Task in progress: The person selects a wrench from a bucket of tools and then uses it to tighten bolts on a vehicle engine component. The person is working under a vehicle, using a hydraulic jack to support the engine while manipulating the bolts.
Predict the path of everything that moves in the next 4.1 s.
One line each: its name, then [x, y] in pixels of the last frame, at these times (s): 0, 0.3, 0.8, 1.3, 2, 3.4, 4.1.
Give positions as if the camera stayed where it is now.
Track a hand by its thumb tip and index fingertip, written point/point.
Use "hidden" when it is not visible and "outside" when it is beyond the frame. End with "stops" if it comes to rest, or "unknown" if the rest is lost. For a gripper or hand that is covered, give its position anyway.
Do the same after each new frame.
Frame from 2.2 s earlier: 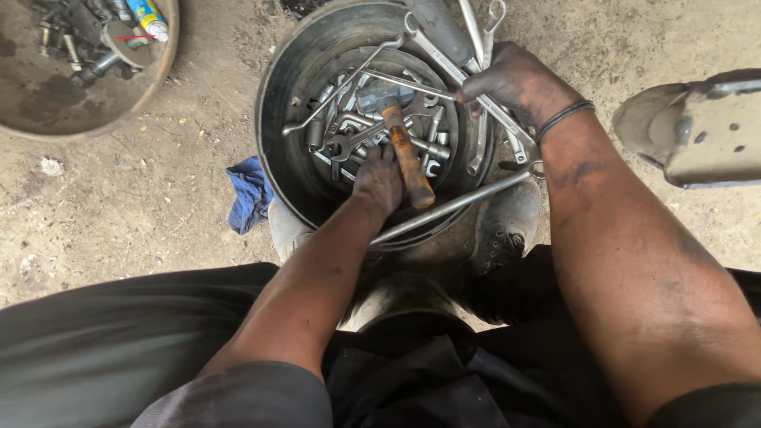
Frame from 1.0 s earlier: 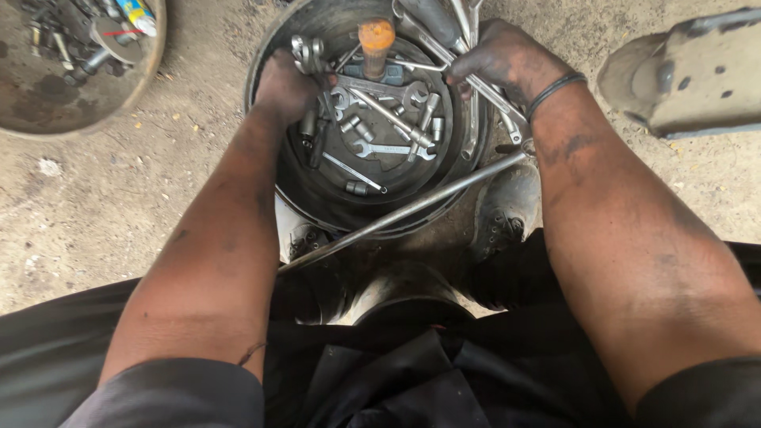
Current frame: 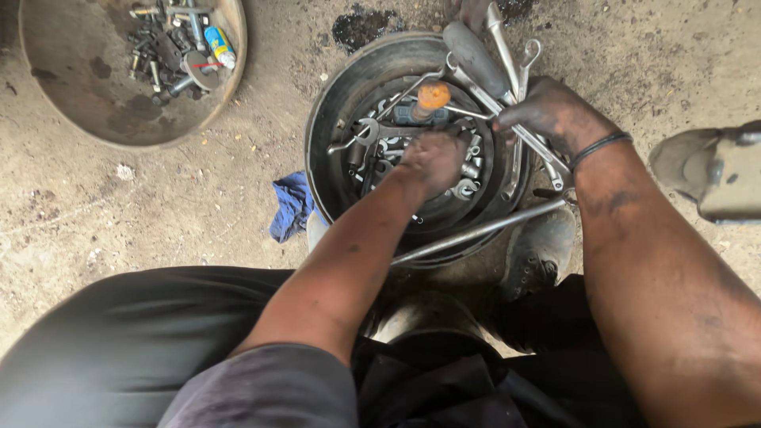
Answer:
hammer with orange handle: [428, 105] [428, 105] [424, 132] [421, 153] [435, 105] [449, 135] [446, 178]
bunch of wrenches and a screwdriver: [502, 101] [506, 98] [512, 97] [512, 96] [514, 104] [526, 92] [520, 98]
large dark open-end wrenches: [386, 133] [386, 133] [403, 169] [423, 210] [461, 194] stops
left hand: [452, 151]/[453, 149] [439, 155]/[460, 127] [454, 160]/[457, 131] [424, 173]/[420, 160] [411, 151]/[433, 114] [401, 155]/[412, 147] [445, 143]/[390, 128]
right hand: [499, 127]/[508, 128] [501, 127]/[505, 119] [506, 120]/[507, 110] [505, 118]/[508, 108] [505, 122]/[511, 120] [519, 106]/[520, 99] [515, 118]/[519, 109]

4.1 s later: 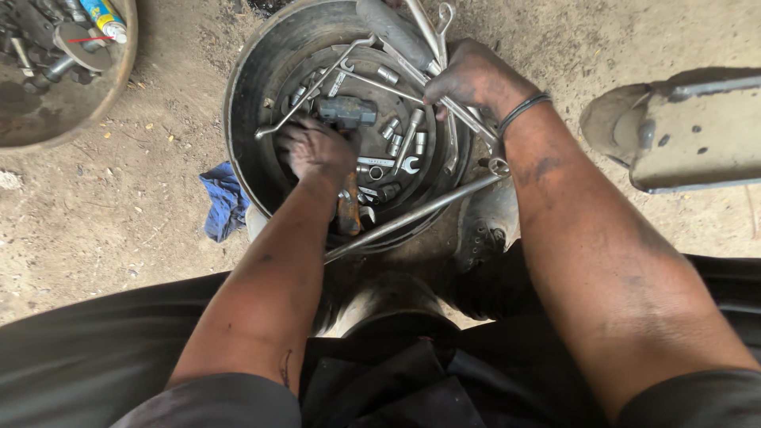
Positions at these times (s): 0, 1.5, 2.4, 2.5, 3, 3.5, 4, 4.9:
bunch of wrenches and a screwdriver: [433, 77] [428, 95] [439, 97] [445, 97] [448, 96] [386, 113] [345, 119] [345, 119]
large dark open-end wrenches: [360, 210] [368, 145] [350, 158] [350, 158] [350, 158] [350, 158] hidden hidden
left hand: [361, 132]/[299, 119] [400, 167]/[357, 147] [343, 168]/[340, 160] [341, 153]/[337, 143] [314, 131]/[305, 131] [215, 88]/[222, 94] [272, 88]/[263, 93] [327, 117]/[311, 91]
right hand: [429, 100]/[434, 90] [424, 118]/[433, 103] [417, 101]/[430, 87] [422, 99]/[437, 94] [415, 84]/[416, 79] [369, 111]/[366, 97] [388, 78]/[391, 73] [369, 116]/[387, 94]

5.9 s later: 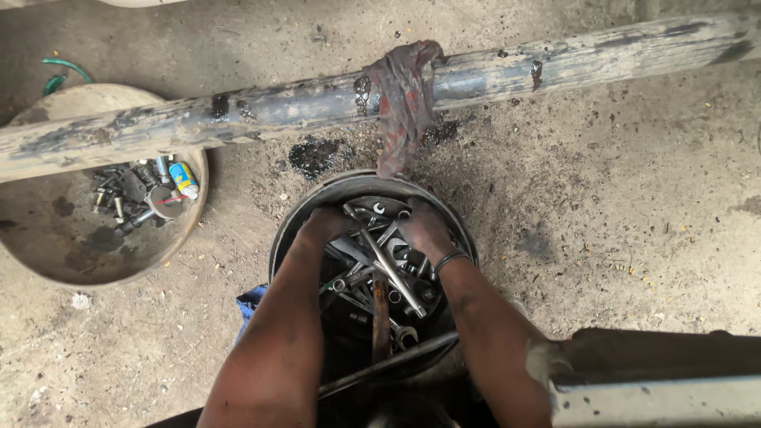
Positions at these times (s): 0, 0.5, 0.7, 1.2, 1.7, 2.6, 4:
black tool bucket: [373, 271] [373, 271] [373, 271] [373, 271] [371, 259] [240, 321] outside
long L-shaped steel bar: [386, 365] [386, 365] [386, 365] [386, 365] [386, 365] [386, 365] [427, 298]
left hand: [366, 223]/[348, 210] [318, 207]/[320, 219] [324, 203]/[318, 197] [296, 212]/[286, 208] [301, 263]/[292, 263] [204, 339]/[206, 335] [382, 324]/[377, 296]
right hand: [397, 223]/[412, 202] [388, 221]/[404, 198] [388, 218]/[393, 205] [380, 204]/[376, 205] [461, 185]/[479, 200] [331, 176]/[365, 157] [424, 234]/[438, 232]

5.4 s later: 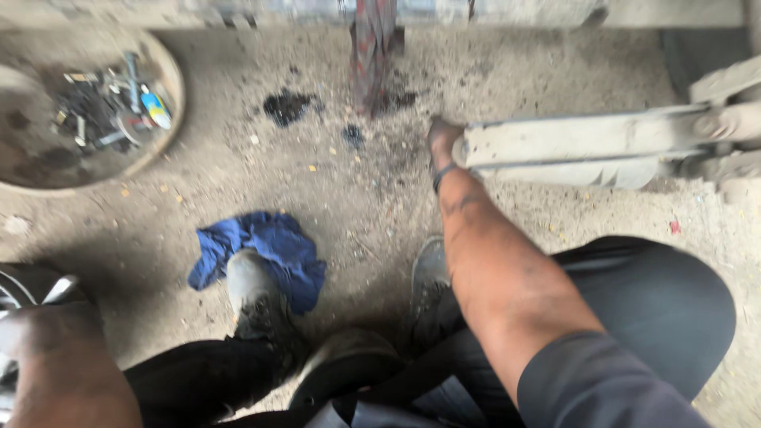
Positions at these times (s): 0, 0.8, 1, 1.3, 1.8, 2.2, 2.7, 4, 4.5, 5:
thin metal scraper blade: hidden hidden [278, 197] [314, 163] outside hidden hidden hidden hidden hidden
left hand: [100, 287]/[94, 302] [260, 150]/[263, 149] [268, 175]/[274, 174] [272, 190]/[264, 187] [289, 150]/[285, 147] unknown
right hand: [435, 112]/[437, 121] [281, 176]/[277, 174] [273, 197]/[270, 197] [300, 166]/[306, 162] [189, 6]/outside unknown

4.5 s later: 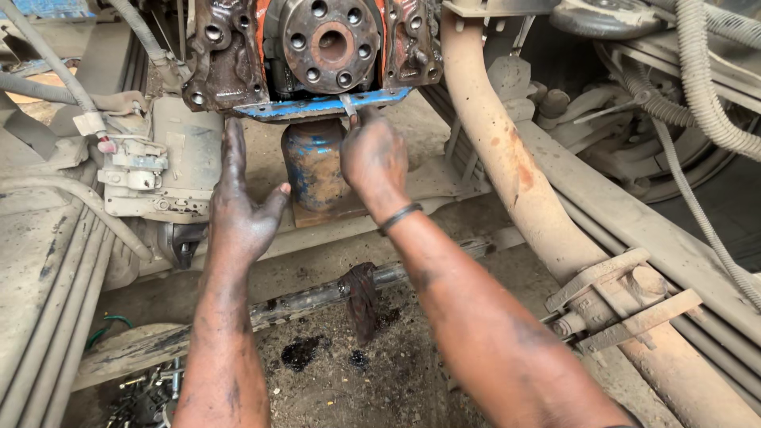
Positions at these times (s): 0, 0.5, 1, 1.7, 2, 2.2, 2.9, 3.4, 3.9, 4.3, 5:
thin metal scraper blade: [348, 107] [361, 110] [300, 110] [331, 132] [343, 141] [393, 93] [371, 98] [372, 99] [381, 94] [374, 101] [330, 106]
left hand: [290, 188]/[229, 118] [277, 193]/[213, 123] [221, 186]/[147, 127] [186, 190]/[167, 157] [227, 197]/[203, 158] [242, 193]/[222, 156] [259, 195]/[236, 157] [253, 161]/[181, 101] [248, 95]/[173, 67] [246, 111]/[179, 68] [216, 128]/[181, 61]
right hand: [366, 121]/[363, 116] [353, 125]/[354, 120] [311, 134]/[309, 128] [292, 234]/[303, 231] [353, 147]/[363, 153] [396, 99]/[403, 114] [378, 99]/[392, 107] [368, 98]/[395, 104] [377, 92]/[396, 110] [364, 100]/[386, 124] [326, 114]/[329, 126]

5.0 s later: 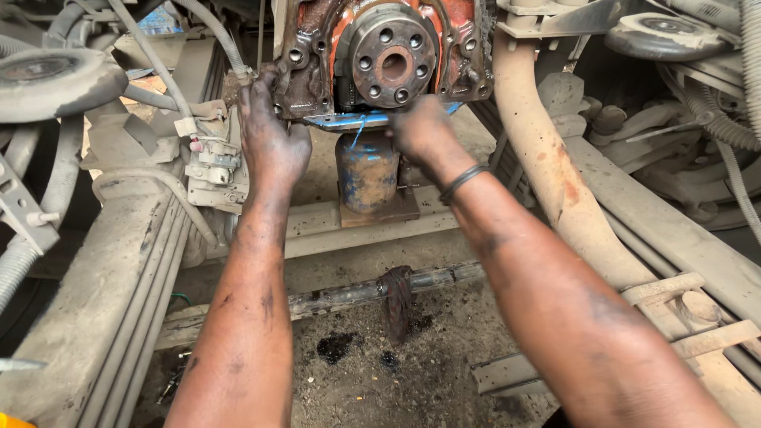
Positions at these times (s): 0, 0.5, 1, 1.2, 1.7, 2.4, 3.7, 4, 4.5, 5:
thin metal scraper blade: [386, 116] [359, 119] [399, 112] [416, 109] [444, 110] [441, 102] [437, 108] stops
right hand: [381, 124]/[383, 135] [364, 122]/[378, 131] [395, 118]/[408, 132] [415, 103]/[433, 122] [434, 109]/[443, 123] [442, 104]/[460, 110] [448, 105]/[455, 121] [450, 100]/[464, 100] [444, 105]/[464, 105] [435, 109]/[461, 108]

